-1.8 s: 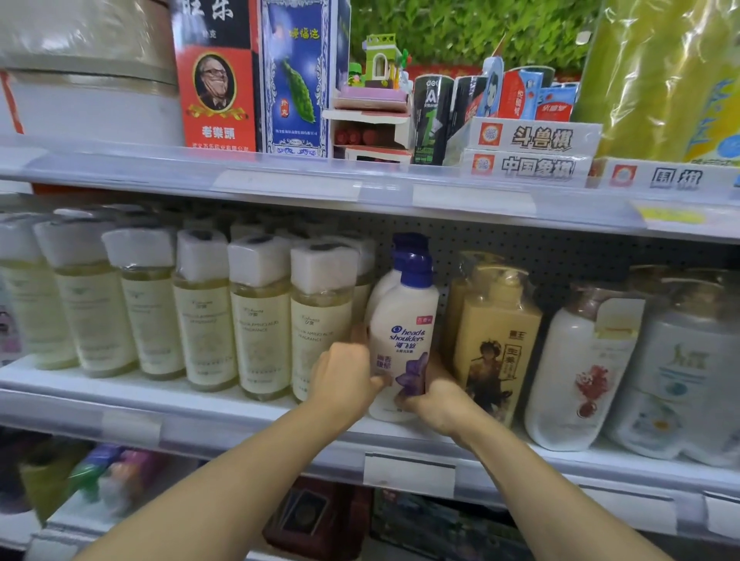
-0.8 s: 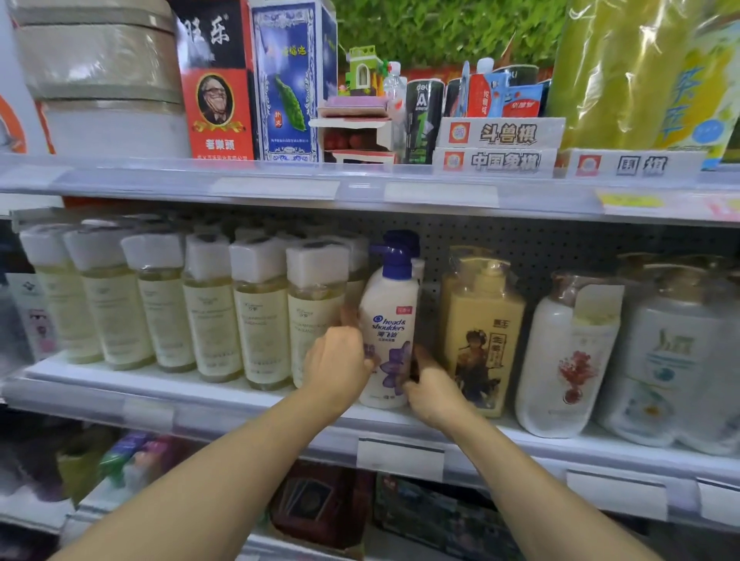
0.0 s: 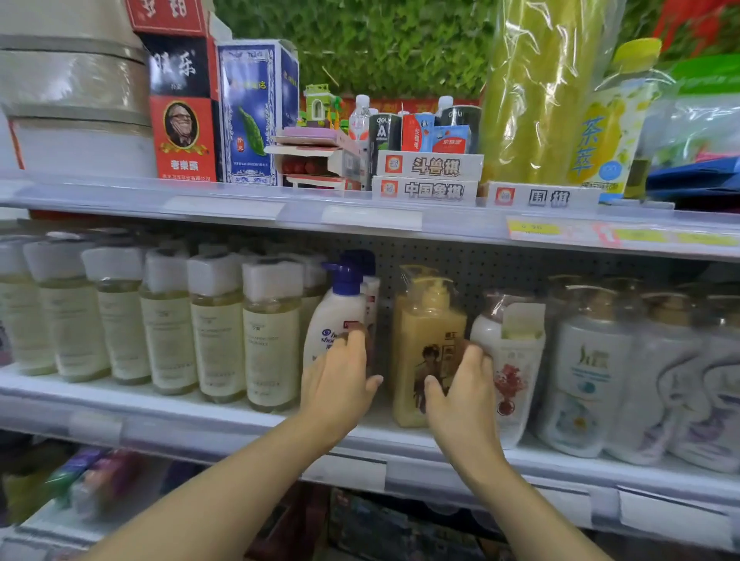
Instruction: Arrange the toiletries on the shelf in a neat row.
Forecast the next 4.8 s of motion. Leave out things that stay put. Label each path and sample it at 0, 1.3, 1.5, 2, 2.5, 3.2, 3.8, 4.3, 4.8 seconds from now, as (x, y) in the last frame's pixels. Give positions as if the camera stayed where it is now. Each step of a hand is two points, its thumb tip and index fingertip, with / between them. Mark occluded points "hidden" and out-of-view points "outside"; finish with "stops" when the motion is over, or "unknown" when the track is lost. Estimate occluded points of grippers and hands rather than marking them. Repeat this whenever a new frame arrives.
white Head & Shoulders bottle with blue pump: (335, 335) (333, 343) (336, 343) (338, 340) (333, 352) stops
gold pump bottle with figure picture: (428, 359) (406, 362) (399, 360) (395, 357) (403, 352) (409, 357) (395, 358) stops
second gold pump bottle: (404, 312) (404, 312) (404, 312) (404, 312) (404, 312) (404, 312) (404, 312) (428, 296) (415, 298)
white bottle with red flower print: (510, 368) (510, 368) (510, 368) (510, 368) (498, 376) (477, 369) (474, 370) (472, 382) (469, 388)
left hand: (382, 363)/(363, 334) (345, 358)/(328, 315) (342, 356)/(320, 321) (353, 355)/(328, 321) (428, 367)/(407, 332) (414, 341)/(405, 307) (438, 296)/(425, 266) (424, 261)/(422, 265) (406, 284)/(415, 283)
right hand: (432, 370)/(454, 341) (393, 331)/(428, 282) (397, 332)/(423, 280) (413, 357)/(417, 326) (493, 379)/(510, 370) (466, 395)/(487, 382) (467, 338)/(506, 294) (447, 338)/(456, 300) (447, 341)/(451, 299)

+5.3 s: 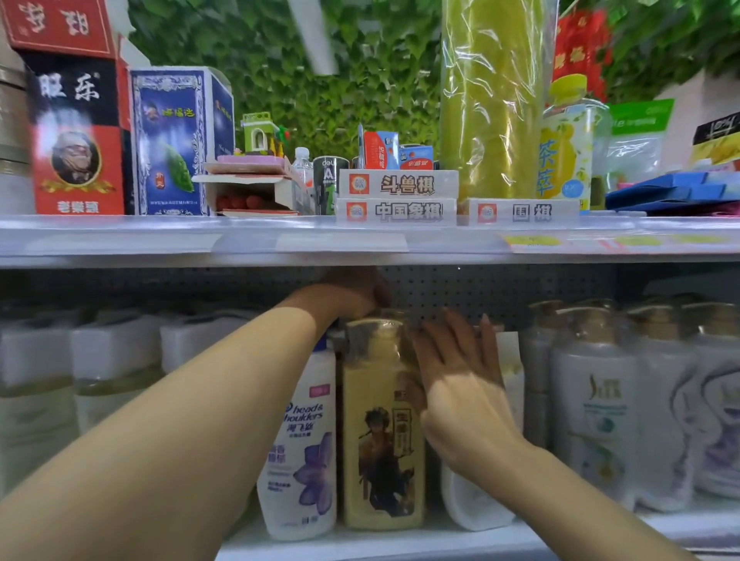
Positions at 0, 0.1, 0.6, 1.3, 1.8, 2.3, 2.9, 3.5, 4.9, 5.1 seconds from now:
white bottle with red flower print: (478, 451) (478, 452) (480, 449) (483, 446) (492, 422) (486, 425) (486, 425) (486, 425) (486, 425) (476, 414)
left hand: (380, 307)/(391, 301) (380, 309)/(392, 305) (361, 307)/(381, 305) (361, 300)/(369, 311) (336, 327)/(318, 277) (293, 520)/(248, 434) (215, 466)/(152, 408) (211, 465)/(157, 411) (301, 458)/(264, 410) (339, 460)/(308, 402)
right hand: (406, 374)/(414, 342) (407, 373)/(415, 342) (407, 373)/(414, 341) (395, 381)/(418, 342) (423, 439)/(424, 343) (339, 528)/(334, 468) (296, 514)/(301, 435) (282, 448)/(323, 390) (391, 458)/(425, 394) (432, 461)/(471, 392)

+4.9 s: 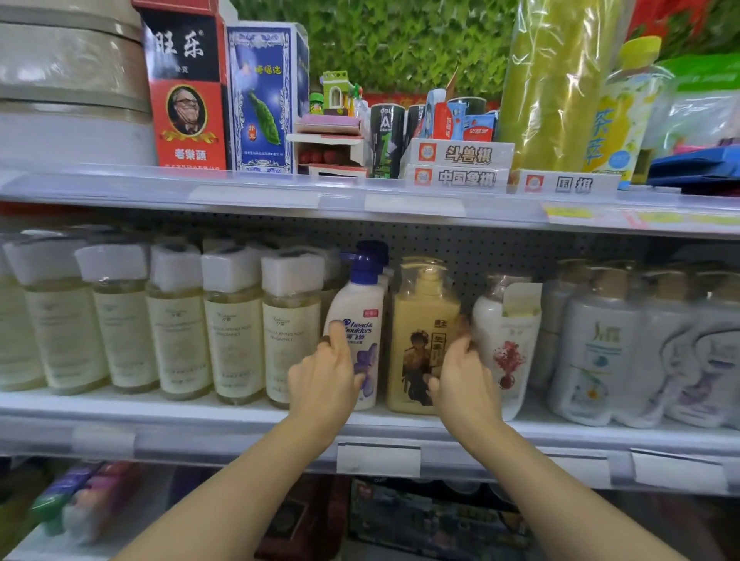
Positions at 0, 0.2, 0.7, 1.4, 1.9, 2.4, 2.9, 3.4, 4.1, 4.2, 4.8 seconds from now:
white bottle with red flower print: (505, 349) (497, 344) (489, 351) (492, 346) (495, 353) stops
white Silk pump bottle with teal label: (598, 353) (598, 353) (598, 353) (598, 353) (598, 352) (570, 350) (568, 352) (576, 354) (561, 356) (562, 357) (573, 357)
white Silk pump bottle with purple swirl: (656, 356) (656, 356) (656, 356) (656, 356) (656, 356) (647, 354) (641, 357) (631, 354) (617, 356) (619, 356) (624, 359)
white Silk pump bottle with purple swirl: (711, 356) (711, 356) (711, 356) (711, 356) (711, 356) (711, 356) (711, 356) (705, 357) (691, 362) (695, 362) (697, 365)
left hand: (364, 360)/(338, 324) (392, 363)/(371, 322) (449, 362)/(429, 321) (522, 382)/(512, 343) (621, 373)/(567, 326) (613, 372)/(566, 357) (616, 375)/(566, 367) (623, 376)/(570, 353) (602, 377)/(551, 353) (602, 375)/(542, 350) (599, 380)/(560, 343)
right hand: (429, 367)/(459, 325) (461, 371)/(497, 327) (479, 379)/(514, 360) (563, 389)/(578, 337) (692, 389)/(719, 341) (657, 394)/(667, 363) outside outside (724, 375)/(735, 349) (729, 374)/outside outside/(738, 347)

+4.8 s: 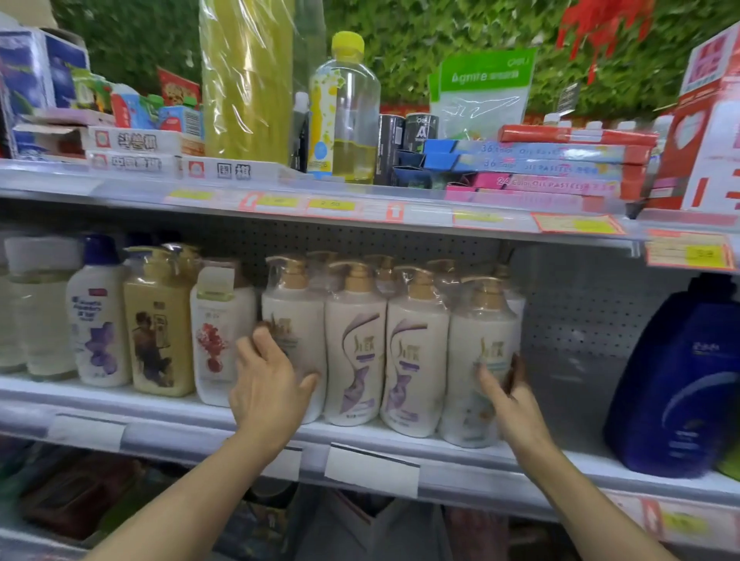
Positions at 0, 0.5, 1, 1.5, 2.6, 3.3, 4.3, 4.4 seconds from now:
white Silk pump bottle with purple swirl: (415, 360) (423, 354) (421, 339) (421, 339) (421, 339) (421, 339) (420, 359) (417, 359)
white bottle with gold pump: (512, 307) (510, 329) (511, 326) (508, 328) (497, 332) (500, 334) (518, 335) (518, 335)
left hand: (314, 369)/(262, 328) (429, 404)/(417, 342) (476, 405)/(493, 340) (474, 405)/(489, 337) (487, 413)/(490, 331) (482, 420)/(485, 334) (395, 423)/(403, 346) (384, 421)/(384, 349)
right hand: (474, 364)/(491, 348) (495, 342)/(520, 326) (480, 350)/(502, 326) (488, 349)/(490, 324) (488, 344)/(484, 323) (493, 345)/(484, 324) (493, 383)/(498, 332) (490, 391)/(500, 342)

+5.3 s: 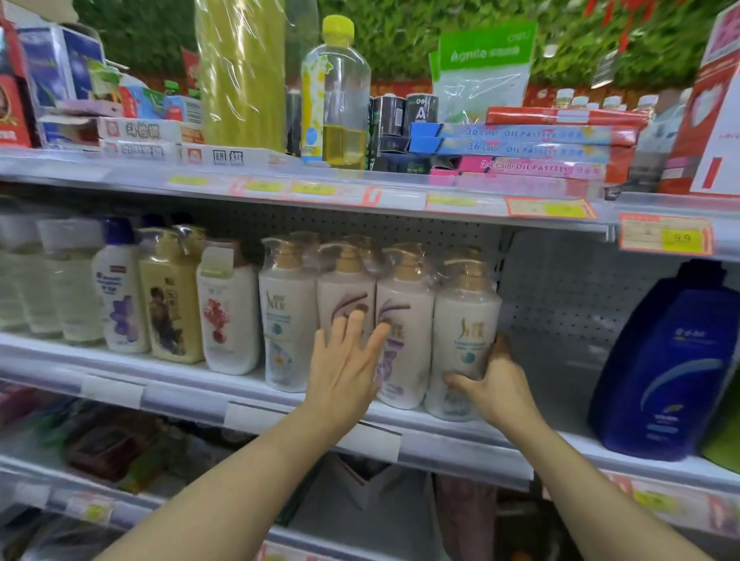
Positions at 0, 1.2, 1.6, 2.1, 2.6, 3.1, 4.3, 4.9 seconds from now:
dark blue shampoo bottle: (665, 368) (665, 368) (635, 354) (566, 345) (574, 347) (576, 351) (577, 347) (557, 345)
large green shampoo bottle: (725, 428) (725, 428) (725, 428) (725, 428) (725, 428) outside (649, 359) (645, 356)
left hand: (373, 384)/(376, 323) (633, 428)/(586, 357) (620, 417)/(578, 360) (548, 408)/(520, 359) (583, 421)/(568, 373) (713, 438)/(692, 370) (579, 404)/(521, 341) (549, 414)/(519, 371)
right hand: (442, 374)/(476, 344) (679, 437)/(728, 386) (655, 440)/(663, 394) (597, 422)/(594, 378) (652, 426)/(675, 377) outside (648, 426)/(681, 392) (643, 428)/(679, 390)

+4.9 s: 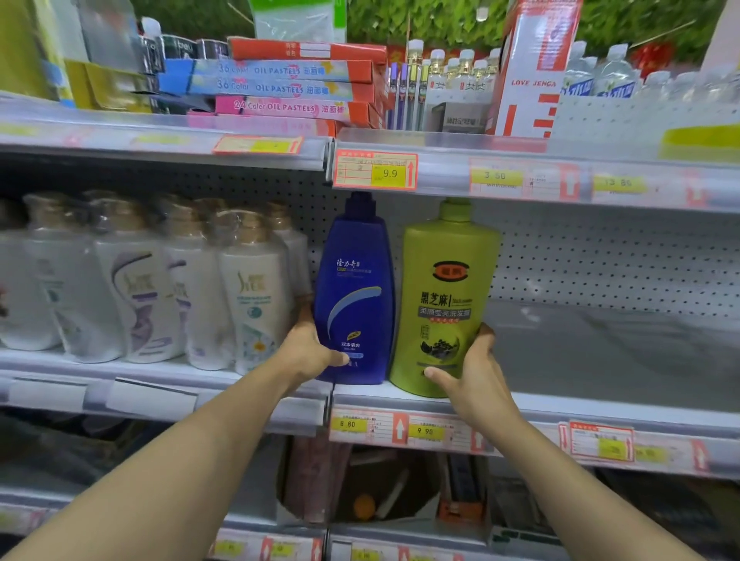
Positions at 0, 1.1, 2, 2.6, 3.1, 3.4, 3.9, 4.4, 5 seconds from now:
left hand: (348, 361)/(332, 324) (320, 352)/(292, 332) (22, 417)/outside (119, 372)/(110, 346) (255, 343)/(251, 308) (293, 343)/(285, 304) (314, 346)/(304, 301) (309, 354)/(296, 310) (329, 355)/(315, 313)
right hand: (424, 366)/(463, 329) (416, 401)/(433, 354) (165, 423)/(185, 369) (237, 375)/(280, 317) (329, 330)/(386, 270) (330, 328)/(383, 278) (349, 361)/(381, 296) (360, 373)/(374, 323) (415, 353)/(466, 314)

